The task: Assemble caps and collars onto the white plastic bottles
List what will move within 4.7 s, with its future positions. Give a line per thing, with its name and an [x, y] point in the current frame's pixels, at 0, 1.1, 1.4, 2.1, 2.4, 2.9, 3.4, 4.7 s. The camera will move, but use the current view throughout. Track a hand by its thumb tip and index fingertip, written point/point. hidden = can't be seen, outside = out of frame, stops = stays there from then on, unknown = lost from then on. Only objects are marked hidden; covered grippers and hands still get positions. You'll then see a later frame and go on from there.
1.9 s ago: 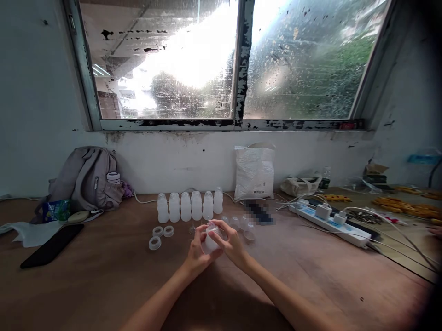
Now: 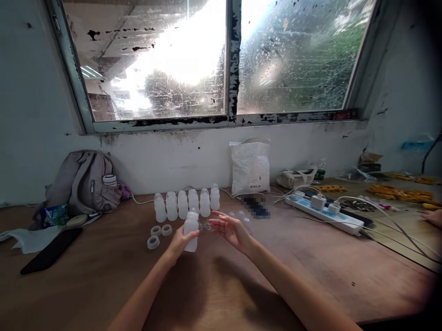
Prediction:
white plastic bottle: [191, 234] [197, 234] [191, 230] [192, 234] [199, 242] [200, 242] [200, 244] [193, 238]
white collar with nipple: [193, 216] [198, 220] [193, 217] [192, 218] [204, 225] [205, 226] [204, 229] [205, 240]
clear bottle cap: [220, 218] [220, 218] [220, 218] [219, 209] [211, 210] [208, 220] [206, 224] [212, 241]
left hand: [200, 231]/[198, 231] [204, 242]/[198, 224] [198, 236]/[190, 222] [200, 231]/[195, 226] [209, 242]/[205, 233] [210, 245]/[206, 238] [209, 247]/[205, 238] [185, 228]/[186, 229]
right hand: [221, 218]/[212, 212] [191, 221]/[191, 218] [187, 216]/[189, 215] [218, 209]/[218, 206] [217, 203]/[215, 202] [207, 209]/[209, 211] [205, 213]/[203, 219] [209, 217]/[203, 231]

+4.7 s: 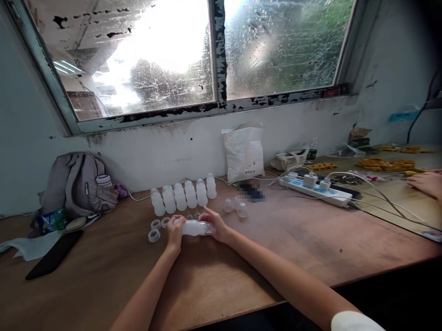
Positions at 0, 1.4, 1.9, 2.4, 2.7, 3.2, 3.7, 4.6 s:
white plastic bottle: [191, 228] [187, 200] [197, 175] hidden hidden hidden hidden hidden
white collar with nipple: [203, 228] [195, 189] hidden hidden hidden hidden hidden hidden
clear bottle cap: [209, 228] [198, 183] [198, 161] [198, 167] [197, 171] [197, 177] stops
white collar ring: [165, 222] [165, 222] [166, 222] [166, 222] [166, 222] [180, 219] [186, 219] [195, 228]
clear silicone nipple: [205, 215] [205, 215] [205, 215] [205, 215] [205, 215] [205, 215] [198, 220] [197, 226]
left hand: [183, 219]/[184, 220] [183, 213]/[179, 207] [176, 213]/[174, 209] [169, 222]/[165, 215] [170, 223]/[165, 220] [185, 221]/[181, 215] [189, 223]/[187, 213] [200, 233]/[197, 222]
right hand: [205, 206]/[201, 220] [198, 180]/[198, 176] [195, 163]/[196, 158] [193, 176]/[195, 174] [193, 178]/[195, 173] [204, 205]/[203, 201] [200, 221]/[201, 219] [207, 220]/[200, 218]

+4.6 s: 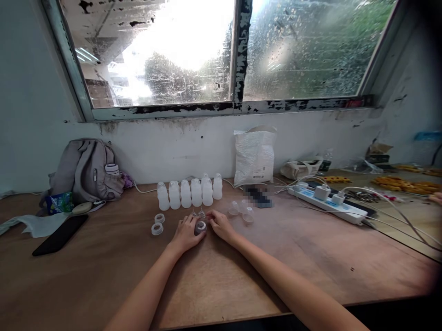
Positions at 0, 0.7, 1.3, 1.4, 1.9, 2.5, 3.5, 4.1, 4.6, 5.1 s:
white collar ring: [200, 226] [200, 222] [199, 219] [200, 219] [201, 220] [200, 219] [196, 223] [198, 222] [200, 223] [193, 218]
clear silicone nipple: [201, 224] [201, 220] [199, 217] [200, 217] [200, 219] [200, 217] [196, 221] [199, 220] [201, 221] [194, 216]
left hand: [205, 231]/[202, 220] [205, 231]/[201, 217] [199, 218]/[198, 217] [199, 219]/[198, 217] [198, 223]/[199, 219] [199, 221]/[199, 221] [195, 223]/[195, 219] [195, 224]/[198, 216] [205, 226]/[204, 216] [199, 221]/[195, 211]
right hand: [212, 219]/[205, 216] [205, 215]/[204, 217] [202, 218]/[202, 213] [202, 219]/[202, 216] [205, 223]/[202, 217] [203, 220]/[202, 219] [202, 227]/[198, 223] [204, 217]/[204, 217] [208, 215]/[207, 218] [213, 188]/[210, 189]

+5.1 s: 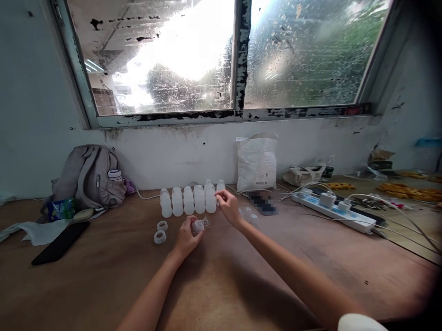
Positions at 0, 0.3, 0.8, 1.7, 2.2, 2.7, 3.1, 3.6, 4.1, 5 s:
white collar ring: [198, 226] [185, 217] [177, 213] [190, 217] [199, 221] [203, 221] [209, 222] [210, 224] [201, 216] [196, 214]
clear silicone nipple: [198, 224] [185, 215] [178, 212] [190, 214] [199, 217] [203, 218] [209, 219] [212, 215] [201, 209] [196, 208]
white plastic bottle: hidden hidden hidden [204, 235] [201, 236] [203, 237] [206, 233] [207, 249] [201, 236] [197, 232]
left hand: [203, 230]/[199, 219] [189, 216]/[186, 213] [180, 211]/[178, 211] [190, 217]/[187, 209] [204, 226]/[199, 215] [208, 229]/[204, 216] [217, 240]/[212, 224] [214, 249]/[218, 245] [210, 233]/[210, 235] [207, 229]/[206, 232]
right hand: [217, 196]/[213, 197] [200, 176]/[199, 176] [191, 181]/[193, 180] [202, 228]/[204, 215] [199, 245]/[198, 234] [211, 226]/[206, 211] [209, 224]/[206, 218] [217, 217]/[205, 217] [220, 212]/[208, 220] [216, 219]/[208, 218]

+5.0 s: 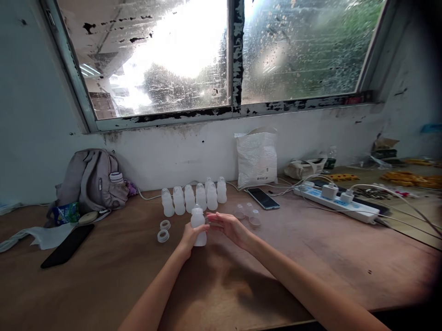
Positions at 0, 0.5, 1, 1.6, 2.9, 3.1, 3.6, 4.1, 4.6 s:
white collar ring: [197, 211] [209, 219] [219, 223] [213, 216] [218, 221] [219, 221] [229, 231] [230, 238] [230, 241]
clear silicone nipple: [197, 206] [211, 213] [221, 214] [214, 214] [222, 217] hidden hidden hidden hidden
white plastic bottle: [199, 230] [206, 240] [216, 249] [209, 228] [209, 227] [210, 228] [218, 235] [220, 242] [220, 244]
clear bottle cap: [254, 219] [254, 219] [254, 219] [254, 219] [226, 215] [224, 219] [235, 229] [237, 237] [235, 239]
left hand: [209, 226]/[208, 229] [216, 239]/[217, 239] [224, 251]/[224, 247] [216, 236]/[209, 223] [214, 232]/[209, 218] [216, 233]/[211, 218] [223, 243]/[219, 226] [226, 251]/[222, 233] [227, 251]/[222, 234]
right hand: [217, 215]/[209, 215] [214, 218]/[208, 221] [211, 225]/[207, 224] [203, 219]/[202, 217] [232, 210]/[230, 208] [228, 214]/[227, 213] [233, 207]/[227, 220] [228, 214]/[224, 231] [225, 220]/[224, 233]

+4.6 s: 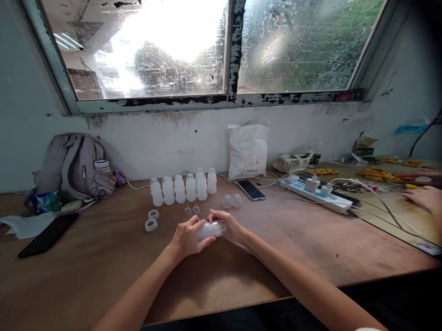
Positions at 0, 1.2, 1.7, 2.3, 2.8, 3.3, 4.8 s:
white collar ring: [216, 229] [207, 209] [194, 188] hidden hidden hidden hidden
white plastic bottle: [207, 232] [199, 216] [186, 200] [186, 169] hidden hidden hidden
clear bottle cap: [221, 227] [212, 206] [196, 182] [188, 156] [188, 170] hidden [190, 171]
white collar ring: [151, 224] [151, 224] [151, 224] [151, 224] [151, 224] hidden [190, 220]
left hand: [213, 239]/[209, 223] [204, 221]/[198, 208] [192, 210]/[176, 195] [183, 214]/[181, 206] [185, 216]/[186, 207] [162, 218]/[163, 211] [192, 213]/[191, 214]
right hand: [212, 210]/[211, 221] [202, 193]/[205, 200] [194, 180]/[197, 178] [185, 158]/[186, 154] [186, 173]/[187, 170] [191, 177]/[187, 176] [201, 215]/[193, 211]

